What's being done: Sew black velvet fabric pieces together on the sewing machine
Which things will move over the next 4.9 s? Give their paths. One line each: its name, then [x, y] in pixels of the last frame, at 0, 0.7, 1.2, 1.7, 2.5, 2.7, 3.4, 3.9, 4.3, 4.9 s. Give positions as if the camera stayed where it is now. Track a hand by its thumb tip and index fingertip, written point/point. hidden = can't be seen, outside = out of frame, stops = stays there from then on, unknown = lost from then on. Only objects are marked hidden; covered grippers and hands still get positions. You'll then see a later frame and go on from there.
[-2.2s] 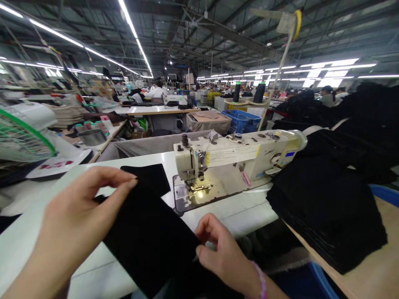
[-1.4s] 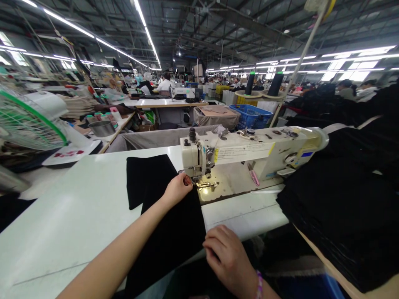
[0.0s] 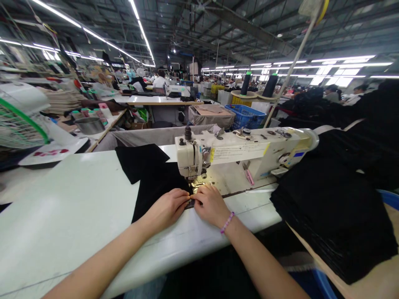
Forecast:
black velvet fabric piece: [159, 187] [155, 177] [130, 182] [130, 182] [135, 180] [141, 206] [131, 218] [121, 222] [113, 228] [102, 231]
black velvet fabric piece: hidden [319, 207] [306, 210] [209, 263] hidden outside stops
left hand: [187, 202]/[193, 202] [178, 193]/[177, 180] [175, 213]/[183, 204] [195, 209]/[196, 218] [132, 199]/[135, 196] [135, 204]/[140, 204] [137, 207]/[141, 194] [134, 210]/[125, 197] [128, 216]/[109, 205] [150, 236]/[155, 212]
right hand: [197, 200]/[190, 200] [295, 193]/[293, 187] [314, 197]/[317, 204] [282, 223]/[226, 201] [248, 225]/[228, 246] [166, 234]/[177, 257] outside/[131, 258] [152, 258]/[164, 272] [156, 237]/[159, 247] [157, 240]/[160, 238]

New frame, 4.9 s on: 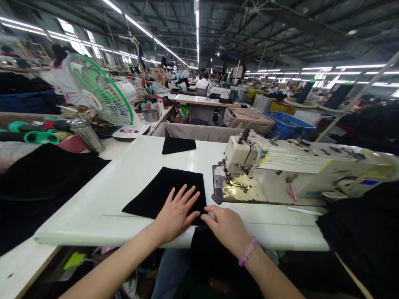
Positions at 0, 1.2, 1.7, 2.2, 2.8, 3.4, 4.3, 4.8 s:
black velvet fabric piece: [168, 193] [253, 208] [230, 221] [202, 217] [205, 209] [213, 219] [218, 215] [226, 222]
left hand: [197, 210]/[200, 193] [226, 174]/[217, 170] unknown
right hand: [205, 214]/[204, 214] [275, 176]/[272, 165] [301, 238]/[279, 227] [230, 214]/[230, 223] [225, 195]/[225, 192] [247, 200]/[244, 199] [256, 200]/[254, 196] [261, 196]/[260, 196]

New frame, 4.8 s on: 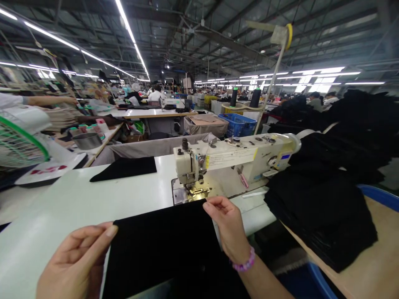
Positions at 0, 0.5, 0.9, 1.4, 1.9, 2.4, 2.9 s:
black velvet fabric piece: [165, 253] [128, 253] [160, 257] [166, 243] [163, 230] [162, 204] [158, 188]
right hand: [204, 205]/[207, 205] [192, 251]/[196, 241] [207, 266]/[197, 266] [208, 253]/[198, 254] [210, 254]/[196, 251] [212, 218]/[205, 216] [302, 194]/[305, 199]

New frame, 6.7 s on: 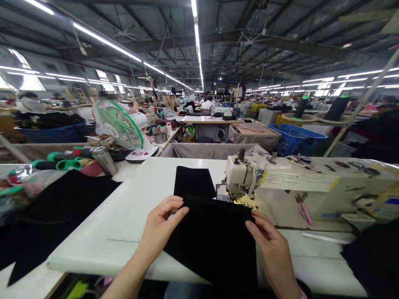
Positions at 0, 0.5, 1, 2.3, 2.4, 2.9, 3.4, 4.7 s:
black velvet fabric piece: [212, 239] [216, 240] [219, 243] [193, 238] [196, 246] [205, 246] [207, 246] [205, 192]
left hand: [188, 208]/[186, 212] [186, 205]/[185, 208] [185, 203]/[180, 205] [211, 188]/[204, 186] [221, 197]/[218, 194] [229, 201]/[228, 201] [232, 205]/[232, 203] [233, 209]/[237, 206]
right hand: [247, 222]/[246, 221] [257, 223]/[253, 219] [259, 224]/[259, 222] [239, 275]/[240, 272] [239, 281]/[235, 279] [253, 276]/[243, 278] [254, 275]/[242, 269] outside/[302, 294]

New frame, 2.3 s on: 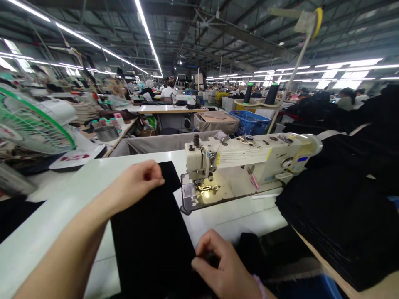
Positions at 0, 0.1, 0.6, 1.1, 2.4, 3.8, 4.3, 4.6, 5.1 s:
black velvet fabric piece: [256, 253] [256, 253] [256, 253] [256, 253] [250, 260] [202, 256] [184, 146] [188, 198] [192, 240]
black velvet fabric piece: [153, 241] [158, 248] [174, 239] [176, 236] [169, 187] [169, 180] stops
left hand: [165, 184]/[156, 184] [180, 190]/[176, 188] [192, 192]/[191, 191] [194, 195]/[195, 193] [195, 198]/[199, 194] [206, 229]/[202, 223] unknown
right hand: [198, 258]/[198, 255] [201, 262]/[196, 263] [213, 252]/[205, 257] [215, 250]/[204, 250] [247, 253]/[252, 246] [221, 234]/[214, 204] [298, 158]/[297, 152] unknown

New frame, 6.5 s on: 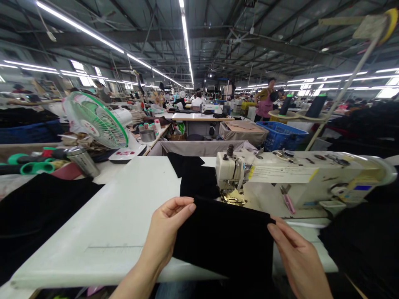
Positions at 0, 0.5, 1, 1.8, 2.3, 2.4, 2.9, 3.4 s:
black velvet fabric piece: [224, 239] [224, 241] [226, 240] [200, 247] [204, 237] [203, 237] [201, 235] [203, 212]
left hand: [196, 206]/[193, 203] [194, 203]/[188, 207] [190, 206]/[179, 206] [217, 200]/[217, 200] [219, 195]/[218, 194] [219, 194]/[218, 192] [218, 190]/[217, 190] [228, 237]/[231, 237]
right hand: [268, 226]/[265, 220] [267, 225]/[267, 219] [269, 216]/[269, 216] [242, 285]/[234, 279] [244, 263]/[238, 266] [242, 261]/[235, 264] [244, 268]/[231, 261] [241, 256]/[229, 250]

